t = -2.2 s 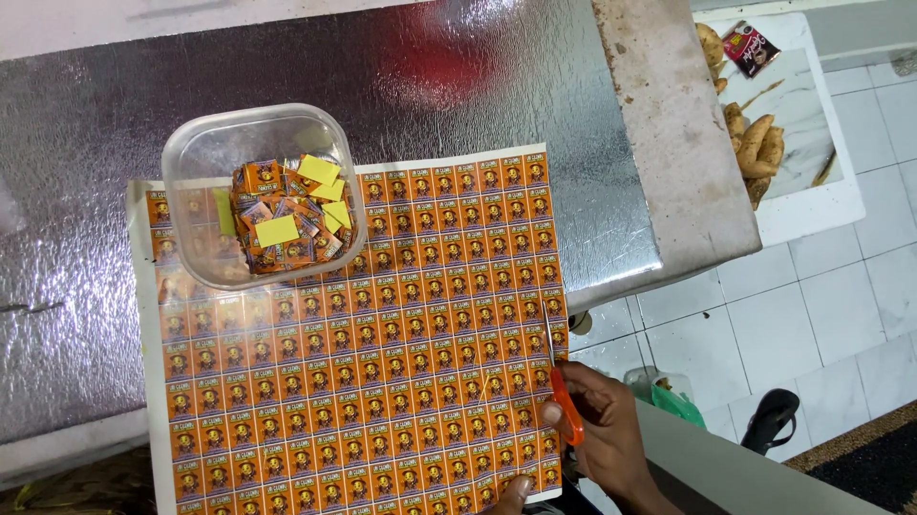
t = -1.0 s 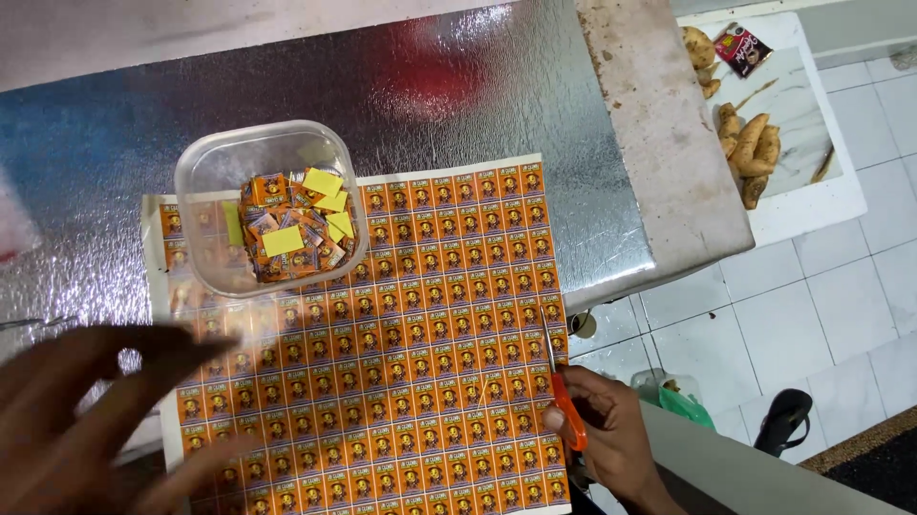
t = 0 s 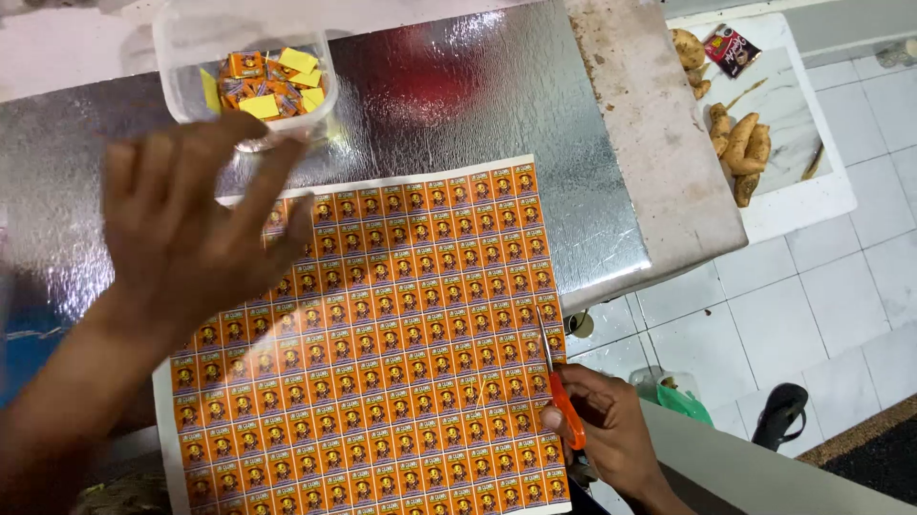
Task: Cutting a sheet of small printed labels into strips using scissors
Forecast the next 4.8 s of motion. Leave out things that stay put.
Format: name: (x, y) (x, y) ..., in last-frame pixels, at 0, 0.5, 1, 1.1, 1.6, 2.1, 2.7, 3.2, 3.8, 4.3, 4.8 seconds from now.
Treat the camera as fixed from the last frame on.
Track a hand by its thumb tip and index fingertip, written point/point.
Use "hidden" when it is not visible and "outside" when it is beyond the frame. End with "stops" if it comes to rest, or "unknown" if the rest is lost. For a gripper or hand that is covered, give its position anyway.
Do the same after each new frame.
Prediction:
left hand: (302, 184)/(291, 136) (509, 189)/(503, 119) (522, 178)/(494, 172) (524, 175)/(495, 170) (530, 173)/(508, 174) stops
right hand: (543, 412)/(538, 385) (537, 412)/(533, 386) (537, 414)/(537, 386) (537, 412)/(534, 381) (542, 411)/(539, 369) stops

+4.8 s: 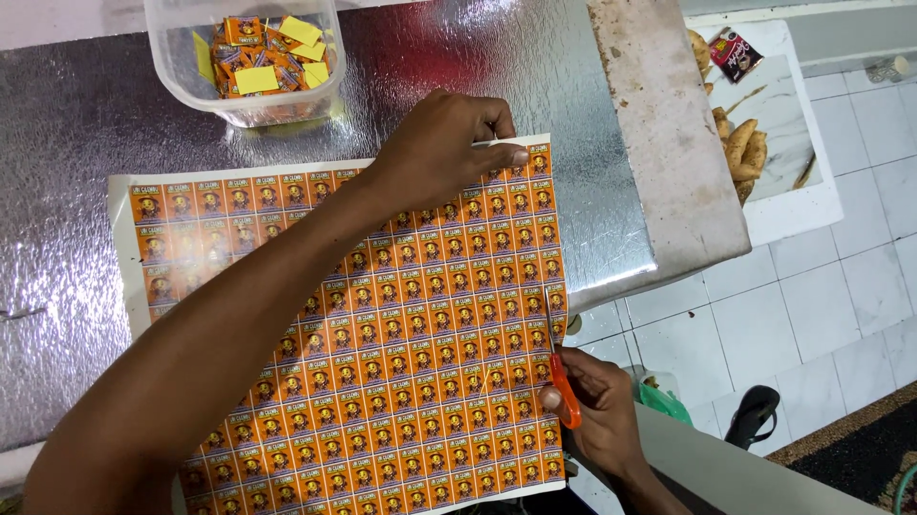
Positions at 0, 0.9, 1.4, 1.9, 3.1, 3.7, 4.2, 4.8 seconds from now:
right hand: (542, 395)/(536, 351) (542, 390)/(535, 351) (537, 387)/(532, 353) (542, 385)/(533, 349) (540, 379)/(532, 346) (542, 379)/(531, 348) (537, 373)/(530, 348) (536, 372)/(529, 342)

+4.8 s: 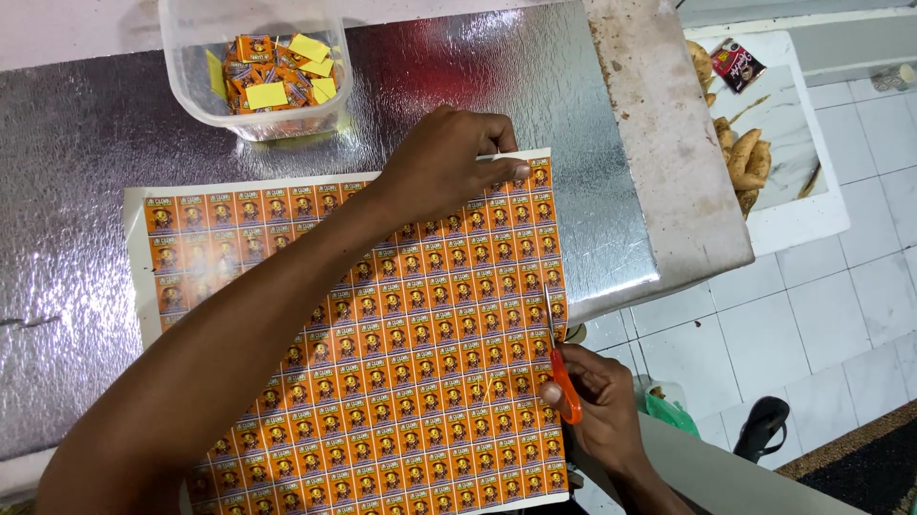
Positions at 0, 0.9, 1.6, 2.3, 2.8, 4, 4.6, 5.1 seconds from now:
orange-handled scissors: (556, 358) (557, 354) (557, 350) (557, 349) (555, 346) (555, 342) stops

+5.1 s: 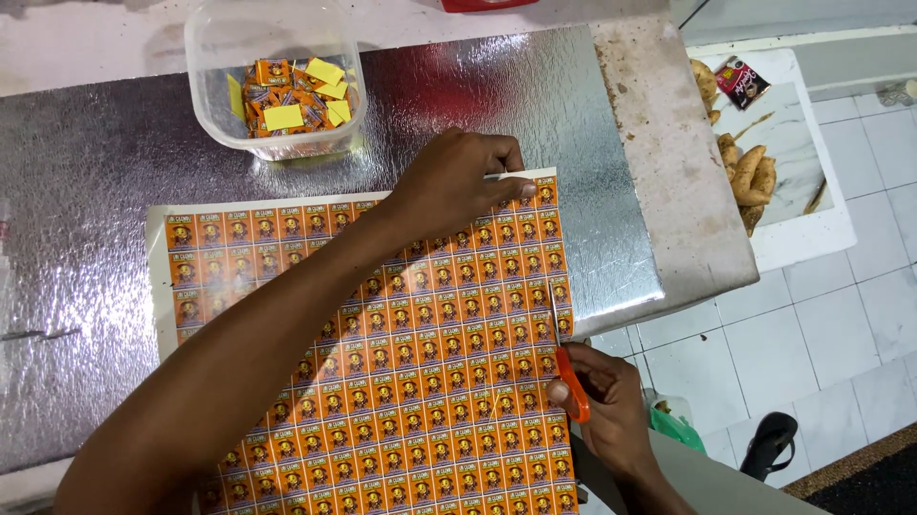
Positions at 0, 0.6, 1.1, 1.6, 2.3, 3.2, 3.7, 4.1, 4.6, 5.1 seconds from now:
right hand: (544, 382)/(537, 355) (550, 384)/(547, 360) (549, 381)/(542, 357) (548, 381)/(544, 353) (551, 381)/(546, 360) (568, 388)/(555, 353) (556, 382)/(550, 357) stops

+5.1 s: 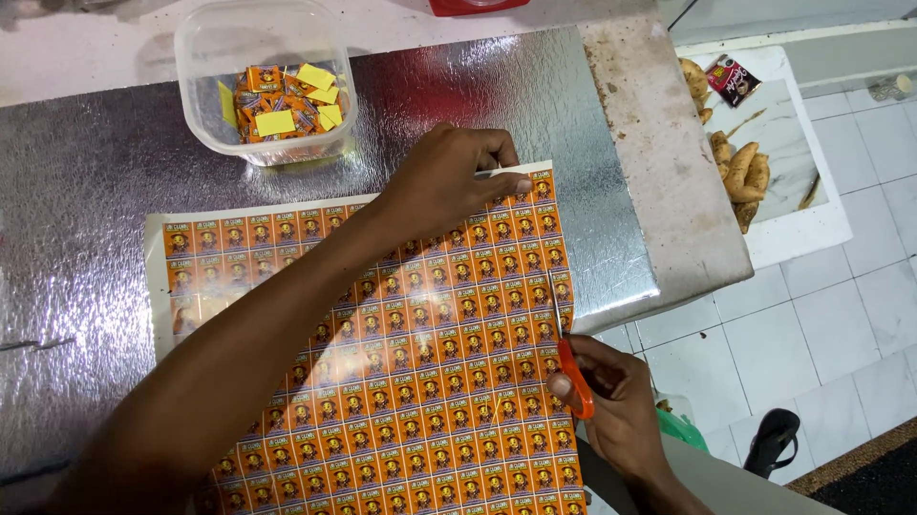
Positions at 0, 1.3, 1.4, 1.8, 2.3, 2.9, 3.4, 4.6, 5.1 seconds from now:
orange-handled scissors: (565, 346) (563, 339) (563, 339) (566, 334) (564, 335) (563, 332) (563, 327) stops
right hand: (548, 376)/(541, 343) (547, 369)/(539, 339) (546, 370)/(539, 340) (551, 368)/(545, 332) (550, 366)/(538, 333) (544, 363)/(538, 337) (551, 360)/(540, 329) (551, 354)/(543, 326) (546, 350)/(537, 322)

